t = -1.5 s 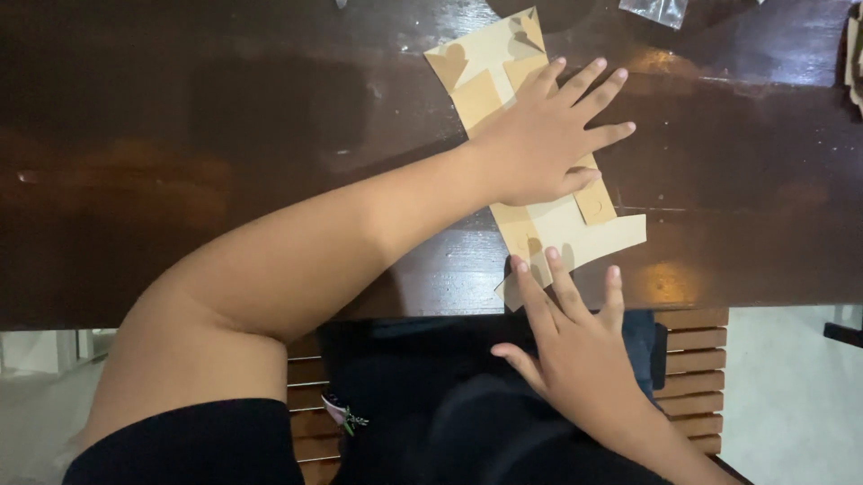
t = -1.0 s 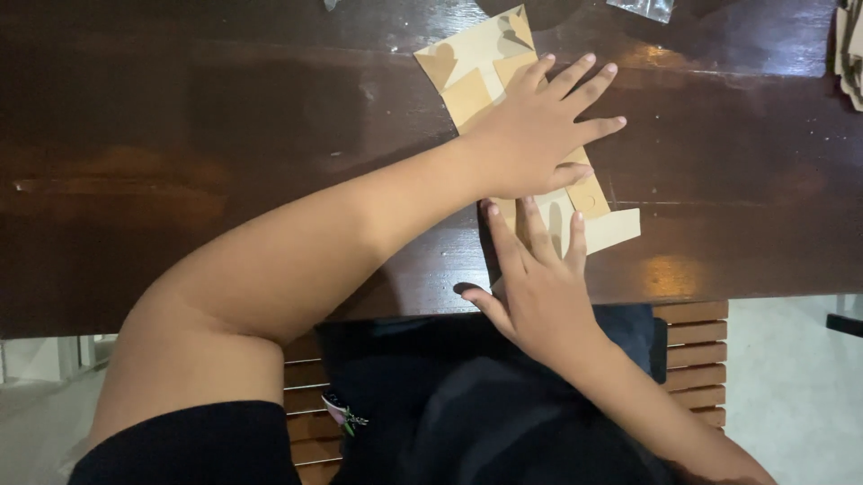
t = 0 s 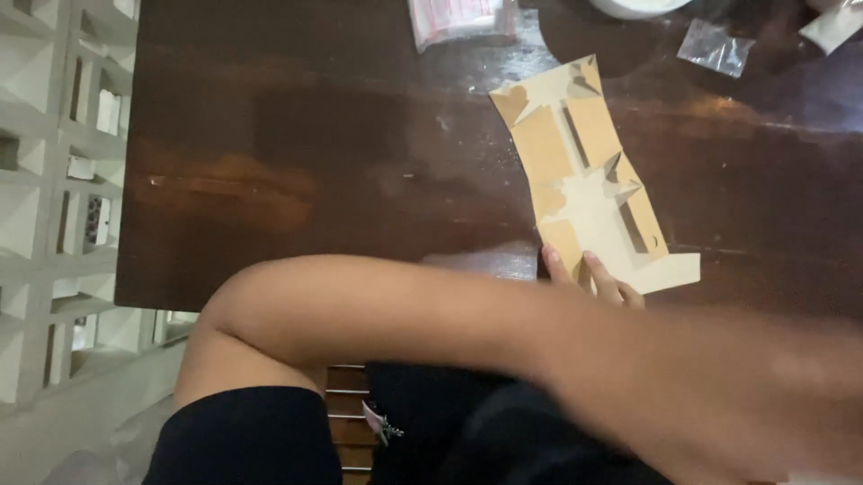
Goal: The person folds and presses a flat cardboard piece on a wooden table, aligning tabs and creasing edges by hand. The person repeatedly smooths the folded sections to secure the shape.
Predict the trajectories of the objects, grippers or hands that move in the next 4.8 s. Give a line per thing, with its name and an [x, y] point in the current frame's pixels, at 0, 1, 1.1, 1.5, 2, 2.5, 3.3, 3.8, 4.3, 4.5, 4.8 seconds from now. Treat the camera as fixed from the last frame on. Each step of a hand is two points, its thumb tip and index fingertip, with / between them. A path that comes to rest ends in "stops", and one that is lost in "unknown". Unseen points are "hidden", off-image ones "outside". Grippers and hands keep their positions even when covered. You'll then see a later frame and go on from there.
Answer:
left hand: [803, 270]/[855, 276] [741, 224]/[797, 234] [721, 213]/[770, 218] [646, 210]/[677, 194] [646, 210]/[677, 190] [643, 208]/[677, 191] stops
right hand: [519, 331]/[547, 269] [689, 357]/[709, 336] [523, 326]/[552, 265] [524, 353]/[563, 275] [512, 318]/[550, 240] [523, 364]/[562, 283] [509, 323]/[548, 241] [524, 351]/[556, 270] [510, 320]/[552, 242] [505, 313]/[546, 233] [527, 364]/[559, 286]

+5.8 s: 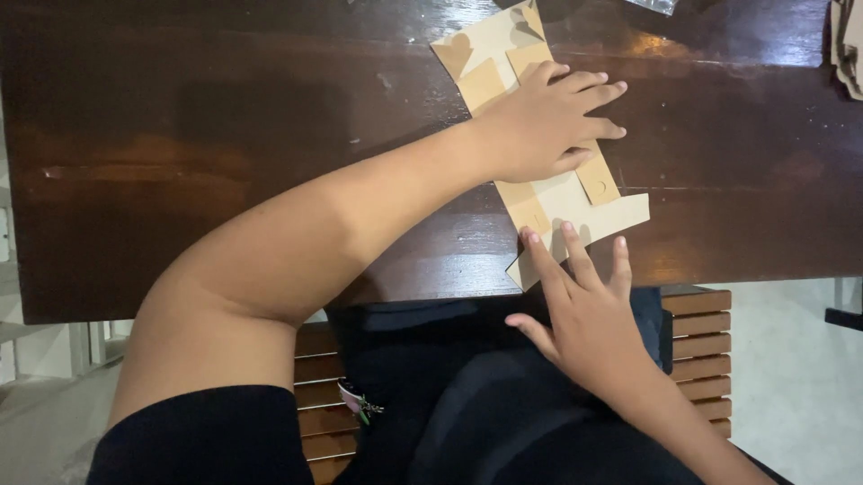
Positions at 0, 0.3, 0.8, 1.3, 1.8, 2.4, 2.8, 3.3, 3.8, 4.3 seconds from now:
left hand: [590, 151]/[622, 133] [591, 149]/[622, 132] [592, 148]/[622, 132] [590, 150]/[621, 132] [593, 150]/[623, 123] [591, 148]/[626, 106] [591, 151]/[623, 108] [591, 149]/[622, 107] [591, 150]/[625, 95] [590, 151]/[623, 98]
right hand: [504, 317]/[530, 232] [492, 277]/[522, 192] [497, 321]/[527, 234] [482, 287]/[510, 199] [580, 259]/[616, 178] [563, 221]/[611, 144] [572, 242]/[617, 165] [562, 201]/[607, 127] [555, 197]/[607, 117] [546, 268]/[601, 182]

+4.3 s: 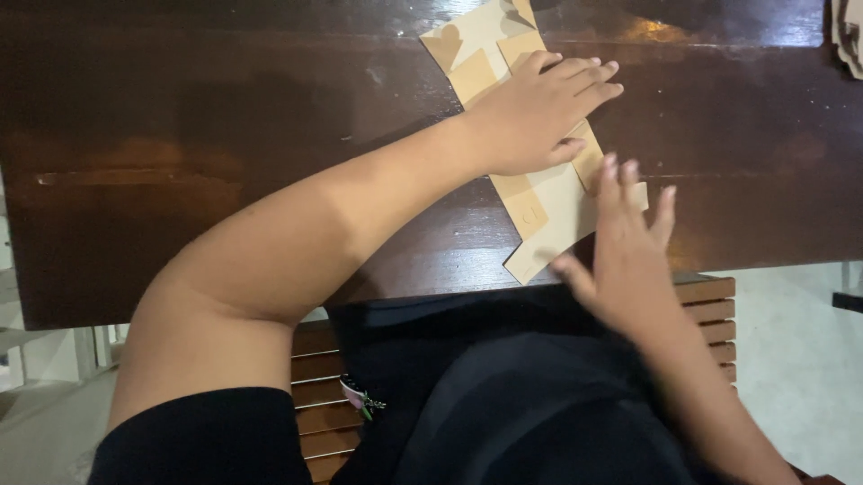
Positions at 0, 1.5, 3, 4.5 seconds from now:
left hand: [585, 142]/[617, 86] [586, 141]/[620, 112] [597, 172]/[604, 175] [592, 166]/[603, 179]
right hand: [543, 262]/[596, 173] [573, 280]/[615, 199] [616, 219]/[630, 215] [605, 262]/[622, 205]

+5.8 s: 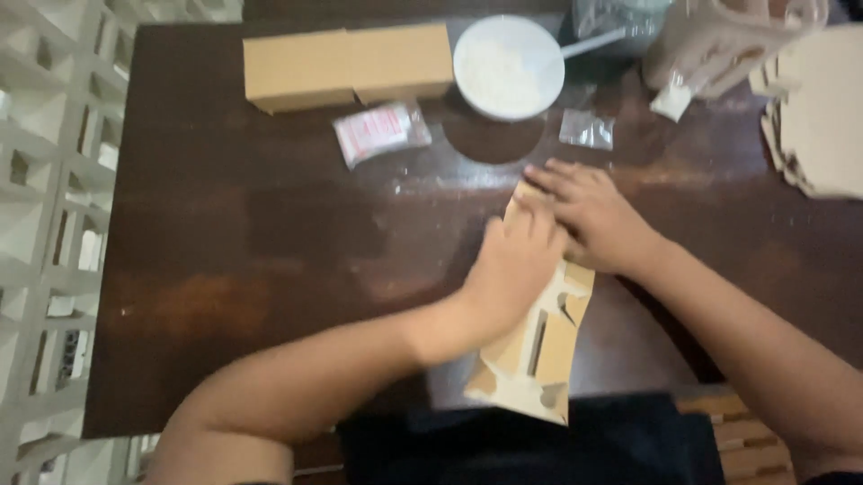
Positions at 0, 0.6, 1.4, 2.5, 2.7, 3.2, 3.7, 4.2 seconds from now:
flat die-cut cardboard box blank: [542, 292] [548, 272] stops
left hand: [554, 235]/[550, 231] [570, 283]/[550, 221] [569, 276]/[549, 219] [587, 314]/[598, 250] [585, 312]/[590, 237] [585, 314]/[590, 234] [584, 310]/[590, 232] [584, 307]/[588, 237]
right hand: [544, 232]/[519, 199] [541, 201]/[516, 184] [540, 200]/[518, 182] [543, 197]/[515, 185] [547, 190]/[516, 180] [541, 203]/[511, 182] [540, 201]/[514, 183] [542, 212]/[515, 183]

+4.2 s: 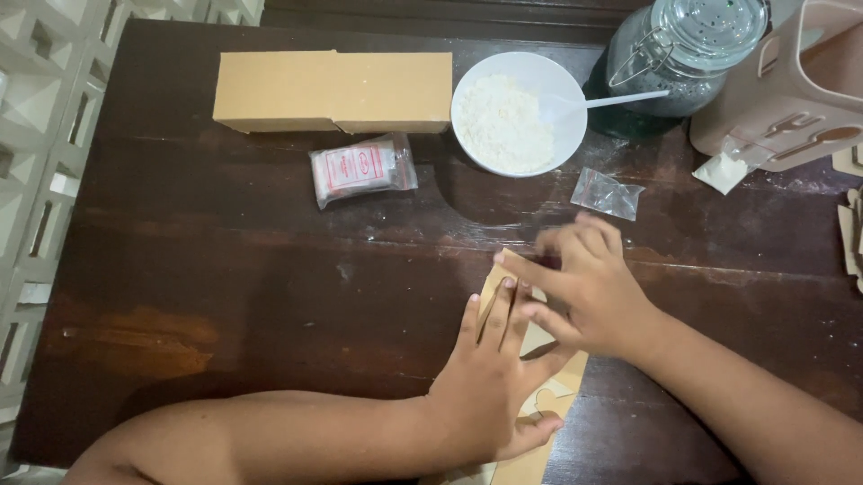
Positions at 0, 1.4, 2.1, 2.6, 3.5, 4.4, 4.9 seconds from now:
left hand: [561, 424]/[579, 340] [559, 422]/[573, 341] [559, 422]/[573, 339] [559, 421]/[562, 341] [558, 422]/[573, 334] [560, 422]/[567, 338] [560, 422]/[561, 335]
right hand: [524, 306]/[500, 261] [521, 324]/[498, 258] [522, 311]/[502, 253] [517, 335]/[491, 276] [523, 307]/[513, 252] [524, 319]/[499, 270] [529, 318]/[494, 263]

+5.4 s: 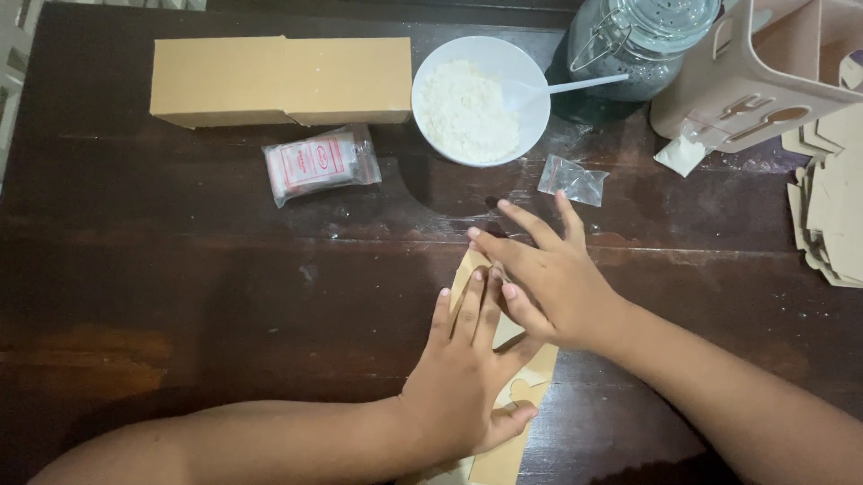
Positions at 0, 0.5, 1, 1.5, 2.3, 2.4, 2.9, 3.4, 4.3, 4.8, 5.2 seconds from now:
left hand: [535, 412]/[544, 319] [534, 411]/[537, 324] [534, 411]/[539, 317] [535, 412]/[544, 317] [535, 412]/[546, 318] [535, 412]/[539, 323] [535, 412]/[544, 318] [532, 411]/[538, 321] [535, 411]/[534, 333] [534, 411]/[542, 320] [535, 411]/[541, 326]
right hand: [507, 287]/[471, 245] [504, 302]/[463, 261] [503, 299]/[469, 261] [505, 283]/[476, 255] [505, 281]/[474, 252] [501, 300]/[468, 267] [499, 294]/[472, 261] [500, 301]/[473, 256] [493, 324]/[464, 269] [497, 296]/[473, 256] [496, 295]/[471, 253]

